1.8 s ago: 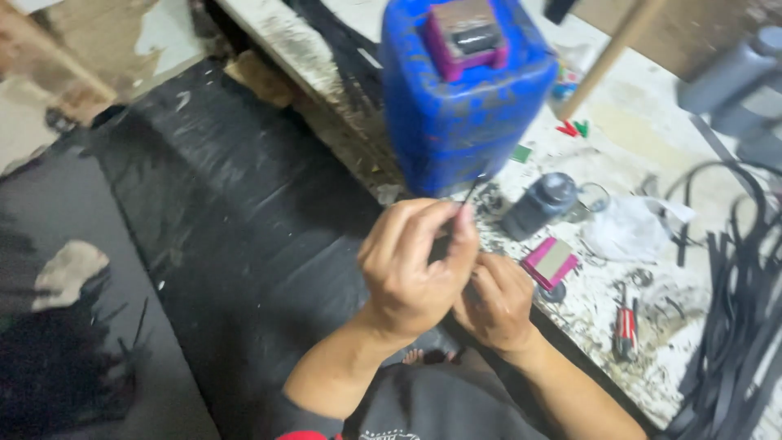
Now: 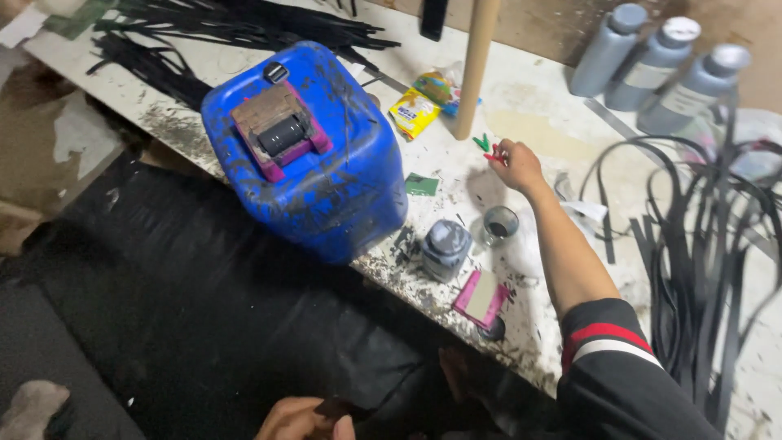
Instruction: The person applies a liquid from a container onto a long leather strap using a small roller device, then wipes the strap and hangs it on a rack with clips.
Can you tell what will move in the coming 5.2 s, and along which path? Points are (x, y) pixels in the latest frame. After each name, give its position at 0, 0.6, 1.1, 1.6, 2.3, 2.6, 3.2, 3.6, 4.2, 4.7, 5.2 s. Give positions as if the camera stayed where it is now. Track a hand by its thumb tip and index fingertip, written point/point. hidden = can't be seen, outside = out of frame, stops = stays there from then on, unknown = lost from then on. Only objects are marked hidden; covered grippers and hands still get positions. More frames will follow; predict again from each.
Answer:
red plastic clothespin: (495, 156) outside outside outside outside outside hidden hidden hidden hidden hidden
long black leather strap: (335, 409) outside outside outside outside outside hidden hidden hidden hidden hidden
left hand: (348, 412)/(334, 423) outside outside outside outside outside unknown
right hand: (492, 161)/(498, 157) outside outside outside outside outside unknown

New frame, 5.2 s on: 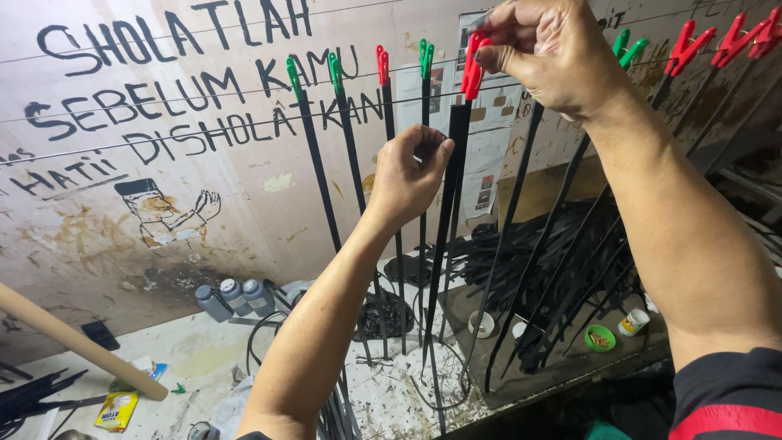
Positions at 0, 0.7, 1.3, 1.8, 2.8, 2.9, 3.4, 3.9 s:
red plastic clothespin: (473, 66) (470, 75) (468, 77) (475, 76) (473, 93) (473, 93) hidden hidden
left hand: (450, 145)/(447, 151) (454, 139)/(450, 148) (455, 139)/(452, 143) (461, 135)/(457, 140) (445, 205)/(443, 202) (444, 223)/(444, 220) (445, 334)/(447, 326) (444, 413)/(444, 409)
right hand: (470, 63)/(472, 40) (463, 73)/(467, 44) (460, 76)/(464, 45) (469, 74)/(469, 46) (499, 82)/(509, 44) (515, 98)/(541, 56) (513, 307)/(516, 289) (501, 396)/(503, 402)

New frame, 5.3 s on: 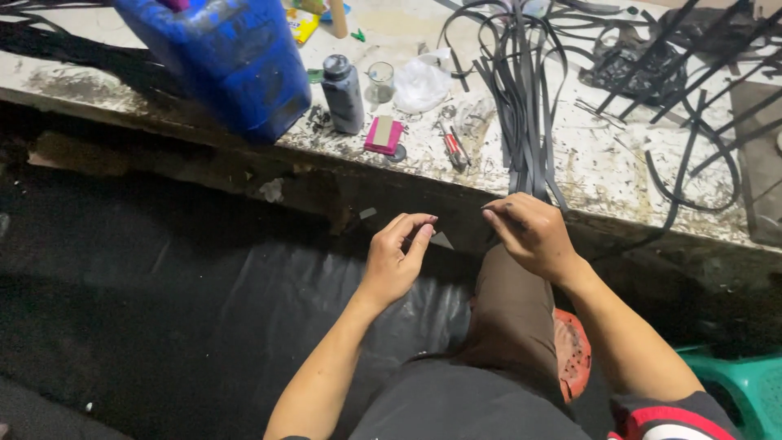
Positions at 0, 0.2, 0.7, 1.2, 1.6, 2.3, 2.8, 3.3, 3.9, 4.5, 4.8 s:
long black leather strap: hidden hidden hidden hidden hidden hidden hidden (40, 5) outside outside outside
left hand: (430, 228)/(437, 221) (411, 230)/(418, 225) (321, 173)/(327, 167) (211, 142)/(214, 131) (110, 124)/(112, 117) (54, 65)/(59, 58) (82, 52)/(88, 47) (71, 11)/(73, 1) outside outside outside
right hand: (485, 211)/(489, 212) (474, 216)/(477, 219) (376, 177)/(379, 180) (253, 138)/(255, 140) (135, 114)/(142, 117) (123, 64)/(129, 64) (187, 92)/(190, 86) (111, 30)/(117, 22) outside outside outside

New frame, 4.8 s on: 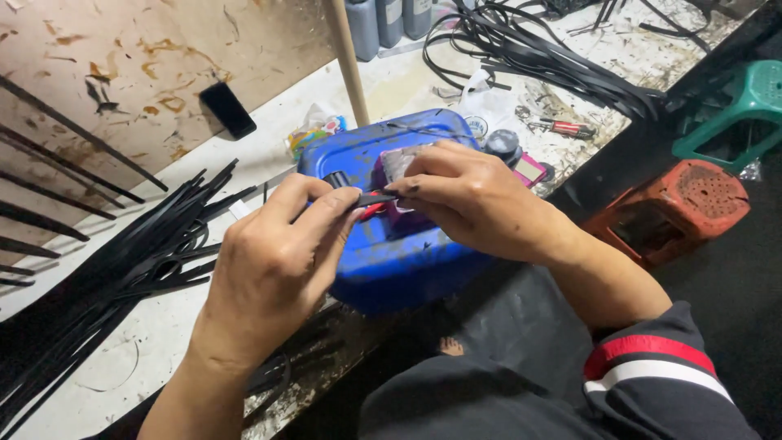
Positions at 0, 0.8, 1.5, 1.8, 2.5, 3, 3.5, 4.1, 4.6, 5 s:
long black leather strap: (376, 198) (457, 133) (484, 141) (484, 143) (455, 147) (417, 160) (411, 188) (424, 178) (422, 166) (403, 167)
left hand: (352, 217)/(358, 189) (414, 146)/(430, 140) (441, 151)/(451, 144) (439, 151)/(450, 145) (427, 157)/(435, 153) (395, 176)/(405, 159) (382, 196)/(381, 206) (404, 185)/(401, 191) (402, 176)/(399, 170) (380, 175)/(377, 170)
right hand: (406, 197)/(390, 191) (445, 147)/(455, 147) (471, 144)/(478, 154) (469, 147)/(474, 157) (453, 152)/(453, 148) (444, 151)/(448, 149) (438, 169)/(450, 166) (446, 165)/(451, 160) (452, 155)/(450, 153) (431, 159)/(431, 157)

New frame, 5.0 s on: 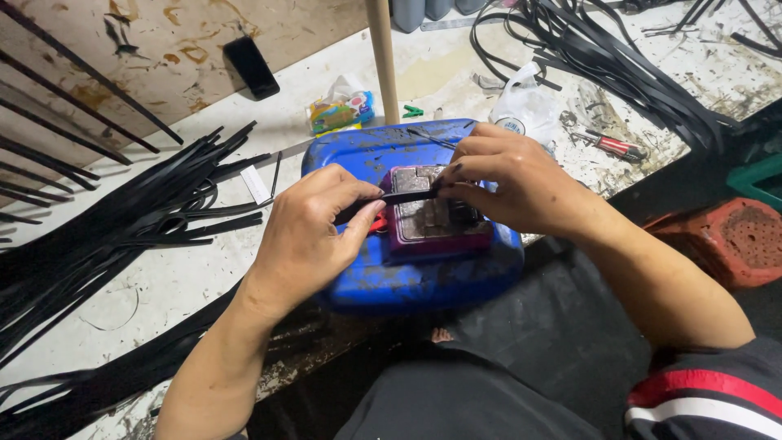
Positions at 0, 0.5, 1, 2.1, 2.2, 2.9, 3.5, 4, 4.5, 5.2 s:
long black leather strap: (408, 196) (403, 196) (406, 200) (462, 189) (459, 191) (464, 193) (471, 193) (474, 192) (471, 193) (479, 194)
left hand: (381, 204)/(378, 197) (374, 206)/(374, 200) (377, 208)/(381, 205) (434, 194)/(438, 199) (437, 195)/(440, 198) (435, 204)/(446, 197) (437, 204)/(445, 198) stops
right hand: (443, 189)/(443, 188) (437, 188)/(442, 188) (437, 194)/(446, 189) (488, 187)/(495, 187) (481, 189)/(488, 189) (485, 193)/(483, 183) (498, 202)/(499, 186) (516, 187)/(519, 188) (497, 193)/(510, 191) (515, 199)/(522, 197)

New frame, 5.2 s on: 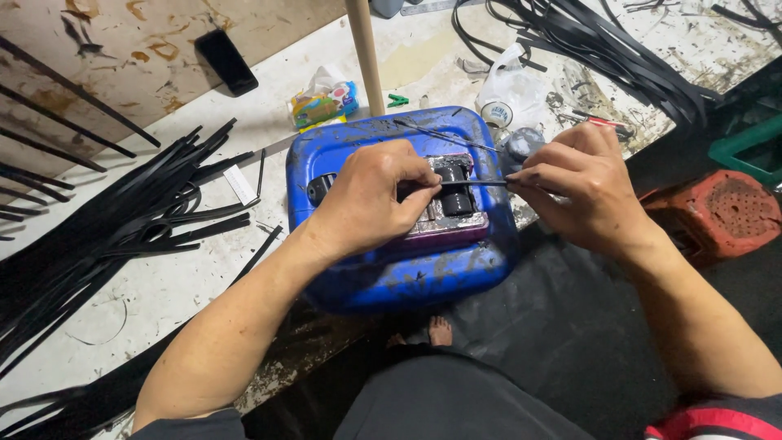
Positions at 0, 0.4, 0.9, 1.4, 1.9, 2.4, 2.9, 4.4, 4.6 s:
long black leather strap: (470, 182) (458, 185) (455, 184) (450, 184) (454, 182) (461, 182) (471, 181) (481, 184) (460, 182)
right hand: (507, 184)/(514, 182) (473, 183)/(485, 183) (465, 181)/(476, 180) (455, 178)/(467, 178) (466, 189)/(470, 176) (479, 187)/(485, 173) (507, 188)/(515, 177) (518, 184)/(531, 182) (472, 189)/(482, 177)

